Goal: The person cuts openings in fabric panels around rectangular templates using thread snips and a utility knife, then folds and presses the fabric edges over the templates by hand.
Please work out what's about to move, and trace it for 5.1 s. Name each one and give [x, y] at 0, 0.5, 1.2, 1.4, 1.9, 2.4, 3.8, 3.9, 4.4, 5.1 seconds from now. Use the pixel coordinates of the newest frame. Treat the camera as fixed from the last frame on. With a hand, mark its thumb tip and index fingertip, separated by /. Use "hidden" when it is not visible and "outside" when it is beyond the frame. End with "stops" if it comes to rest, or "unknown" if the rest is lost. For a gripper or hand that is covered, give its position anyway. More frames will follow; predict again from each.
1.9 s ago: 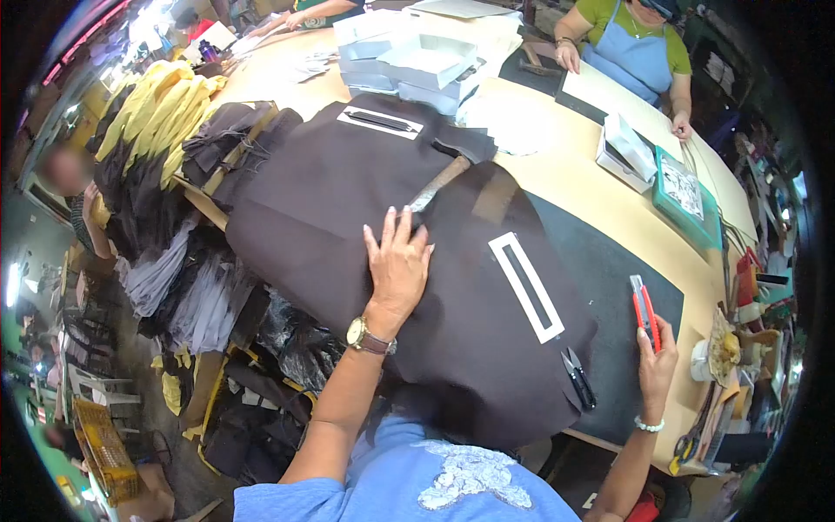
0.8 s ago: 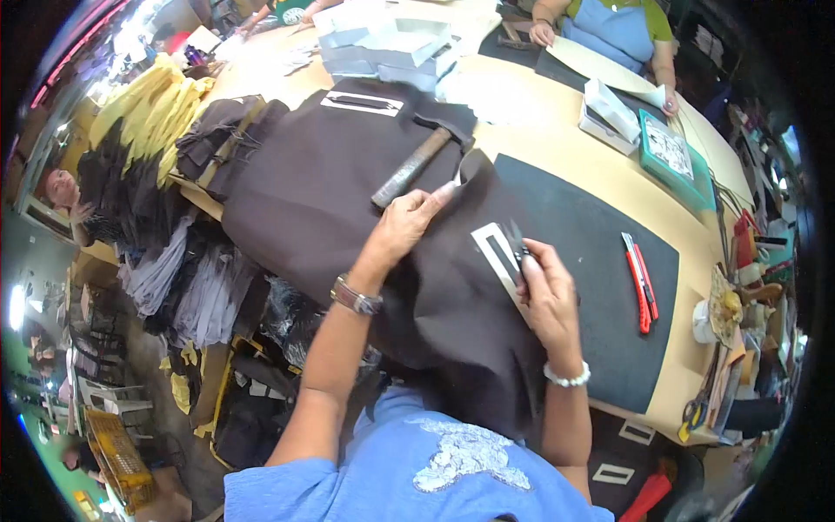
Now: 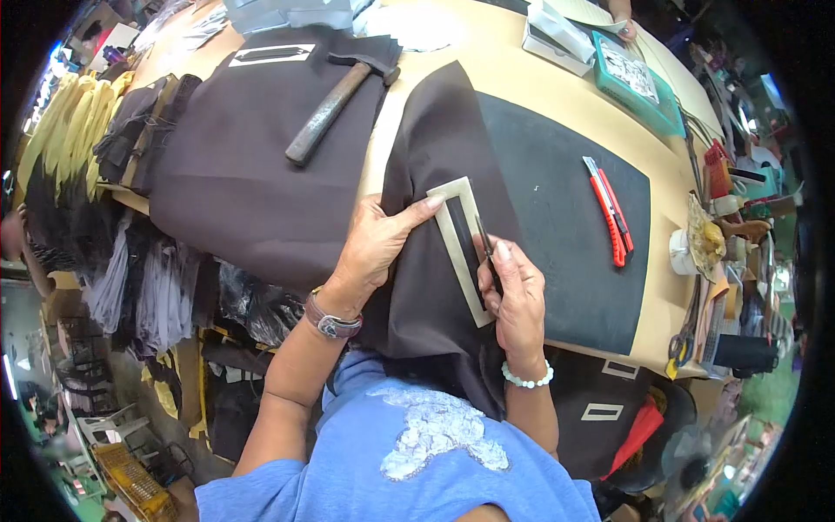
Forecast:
black thread snips: [489, 254] [484, 244] [484, 253] [491, 260] [502, 264] [503, 267] [532, 250] [537, 238] [438, 295] [530, 267]
dark brown fabric panel with template: [441, 241] [456, 232] [474, 217] [484, 215] [493, 219] [493, 219] [485, 278] [479, 282] [408, 339] [233, 242]
left hand: [438, 201]/[437, 186] [447, 199]/[454, 198] [452, 208]/[458, 197] [457, 214]/[462, 210] [468, 230]/[473, 220] [472, 226]/[477, 224] [478, 263]/[497, 246] [470, 251]/[487, 231] [384, 302]/[443, 196] [162, 193]/[171, 175]
right hand: [498, 244]/[475, 242] [491, 234]/[493, 236] [499, 264]/[497, 266] [503, 271]/[497, 273] [510, 263]/[514, 265] [513, 264]/[515, 268] [494, 237]/[505, 227] [492, 226]/[512, 206] [455, 298]/[436, 279] [498, 273]/[520, 245]

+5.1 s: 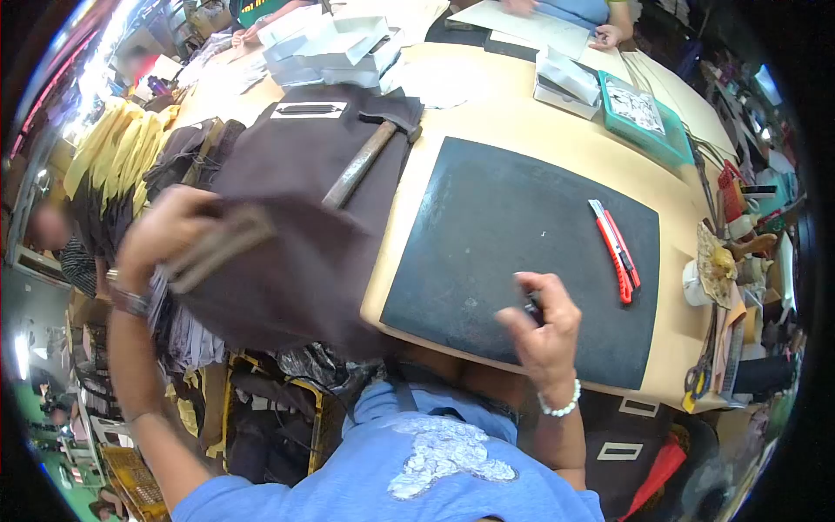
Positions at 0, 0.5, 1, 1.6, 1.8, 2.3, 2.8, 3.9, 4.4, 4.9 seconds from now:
black thread snips: [534, 305] [560, 297] [561, 319] [591, 333] [557, 327] [525, 318] [527, 312] [519, 331] [529, 326] [586, 318]
dark brown fabric panel with template: [274, 274] [316, 308] [237, 245] [410, 234] [434, 240] [420, 242] [414, 240] [420, 249] [429, 259] [440, 271]
left hand: [216, 227]/[224, 213] [364, 271]/[358, 269] [158, 127]/[159, 121] [520, 246]/[520, 236] [521, 276]/[527, 266] [503, 252]/[505, 263] [498, 265]/[509, 267] [506, 285]/[511, 283] [514, 290]/[516, 289] [513, 280]/[511, 266]
right hand: [494, 308]/[518, 284] [569, 294]/[556, 278] [557, 318]/[564, 300] [610, 323]/[593, 299] [571, 315]/[561, 287] [536, 304]/[529, 302] [536, 297]/[533, 298] [534, 330]/[529, 327] [542, 320]/[549, 319] [584, 316]/[597, 308]

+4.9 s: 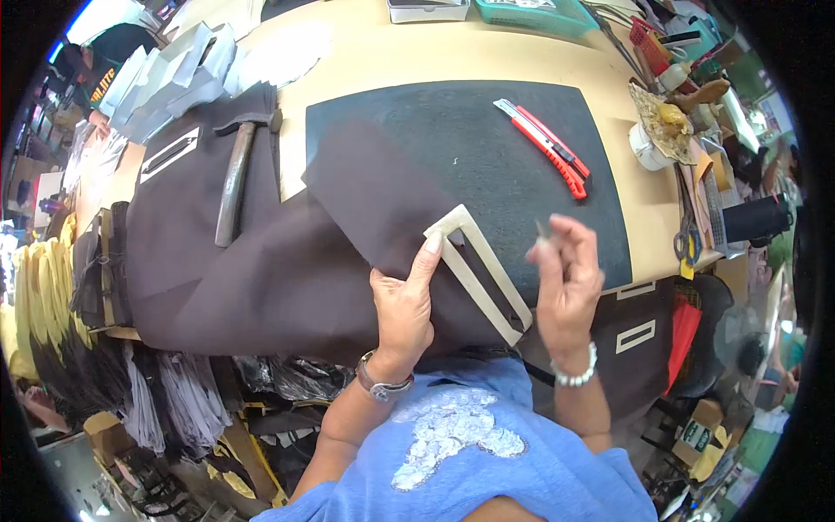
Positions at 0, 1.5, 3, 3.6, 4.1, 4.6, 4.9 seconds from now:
black thread snips: [543, 238] [545, 219] stops
dark brown fabric panel with template: [346, 268] [327, 268] [333, 301] [335, 307] [334, 298] [333, 302] [329, 306]
left hand: [434, 238]/[426, 222] [402, 222]/[405, 206] [420, 277]/[428, 266] [422, 274]/[425, 264] [386, 249]/[373, 224] [381, 247]/[369, 217] [378, 250]/[366, 216]
right hand: [539, 242]/[550, 225] [478, 294]/[485, 250] [483, 308]/[478, 292] [450, 263]/[454, 208] [430, 247]/[428, 191] [442, 256]/[443, 199] [386, 229]/[377, 175]

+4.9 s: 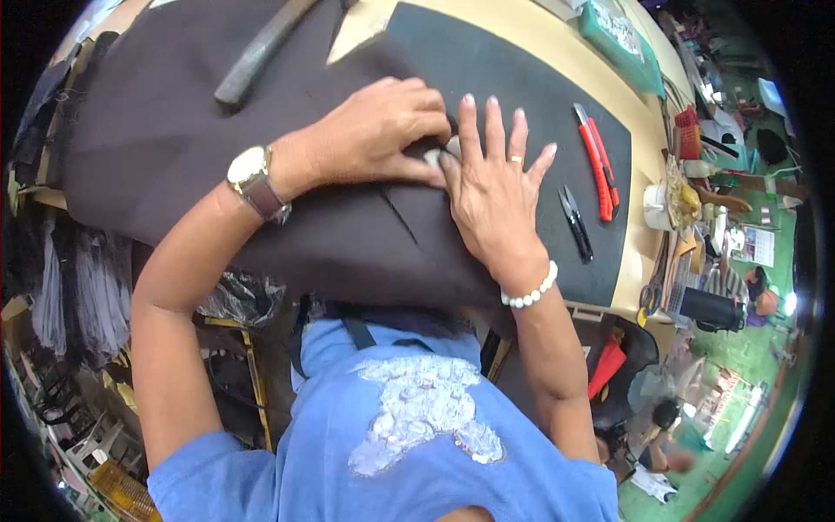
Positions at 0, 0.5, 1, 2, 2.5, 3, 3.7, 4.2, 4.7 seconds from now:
dark brown fabric panel with template: [339, 222] [326, 190] [325, 61] [481, 126] [481, 133] [487, 136] [480, 136] [451, 130] [425, 134]
left hand: [432, 179]/[438, 138] [489, 310]/[500, 277] [482, 238]/[487, 175] [493, 238]/[495, 224] [494, 225]/[489, 220] [497, 223]/[491, 220] [457, 238]/[464, 229] [398, 243]/[388, 232] [391, 247]/[368, 215]
right hand: [443, 161]/[468, 104] [409, 100]/[434, 64] outside [522, 241]/[532, 211] [514, 241]/[527, 211] [515, 242]/[527, 211] [517, 221]/[535, 184] [467, 225]/[497, 160] [437, 225]/[469, 155]

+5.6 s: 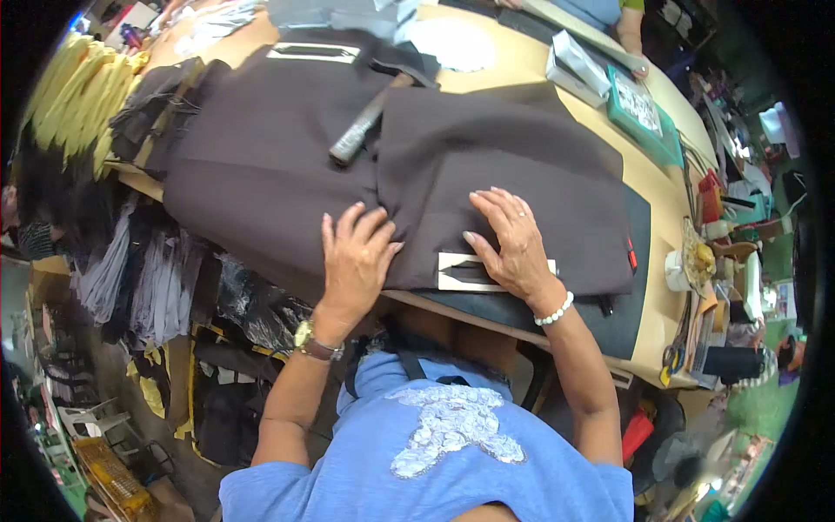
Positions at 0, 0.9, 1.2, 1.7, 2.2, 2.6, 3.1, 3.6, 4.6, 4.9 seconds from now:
dark brown fabric panel with template: [496, 189] [228, 342] [220, 269] [291, 139] [306, 114] [305, 133] [307, 133] [311, 148] stops
hammer with wooden handle: [370, 117] [370, 117] [370, 117] hidden hidden hidden [432, 58] [444, 109] [386, 99] [386, 99]
left hand: [396, 244]/[389, 225] [79, 401]/[71, 387] [59, 161]/[61, 150] [239, 37]/[235, 38] [262, 4]/outside [313, 72]/[277, 59] [353, 48]/[314, 35] [368, 58]/[327, 43] [328, 60]/[319, 46] [304, 51]/[317, 37]
right hand: [468, 238]/[475, 196] [272, 503]/[252, 476] [231, 311]/[230, 249] [399, 76]/[403, 61] [408, 41]/[421, 32] [404, 51]/[418, 41] [431, 63]/[437, 46] [486, 70]/[483, 34] [659, 301]/[692, 292] [606, 396]/[617, 404]

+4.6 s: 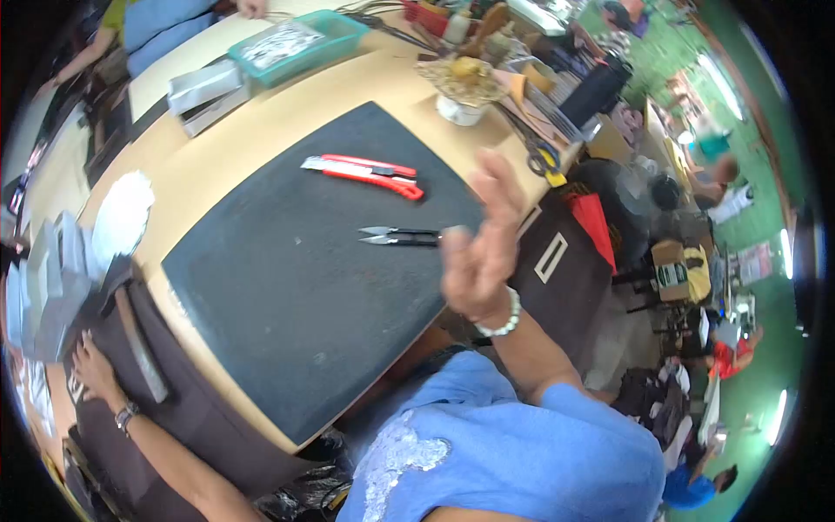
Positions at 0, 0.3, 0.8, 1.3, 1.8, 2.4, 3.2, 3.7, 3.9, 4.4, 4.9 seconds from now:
red utility knife: [365, 174] [365, 174] [365, 174] [365, 174] [365, 174] [365, 174] [365, 174] [365, 174] [365, 174] [317, 208] [305, 245]
black thread snips: [402, 236] [402, 236] [402, 236] [402, 236] [402, 236] [402, 236] [450, 244] [399, 259] [404, 289] stops
dark brown fabric panel with template: [555, 287] [555, 287] [592, 251] [392, 251] outside [262, 368] [270, 363] [291, 361] [291, 361] [286, 361] [289, 368]
left hand: [96, 338]/[82, 334] [82, 352]/[74, 331] [349, 364]/[224, 287] [314, 495]/[284, 469] unknown
right hand: [449, 226]/[473, 168] [532, 245]/[547, 235] [630, 250]/[612, 235] [415, 521]/[352, 432] outside [351, 285]/[345, 252] [447, 250]/[453, 239] [433, 243]/[438, 227] [397, 189]/[406, 153] [341, 240]/[335, 207] [324, 273]/[297, 230]

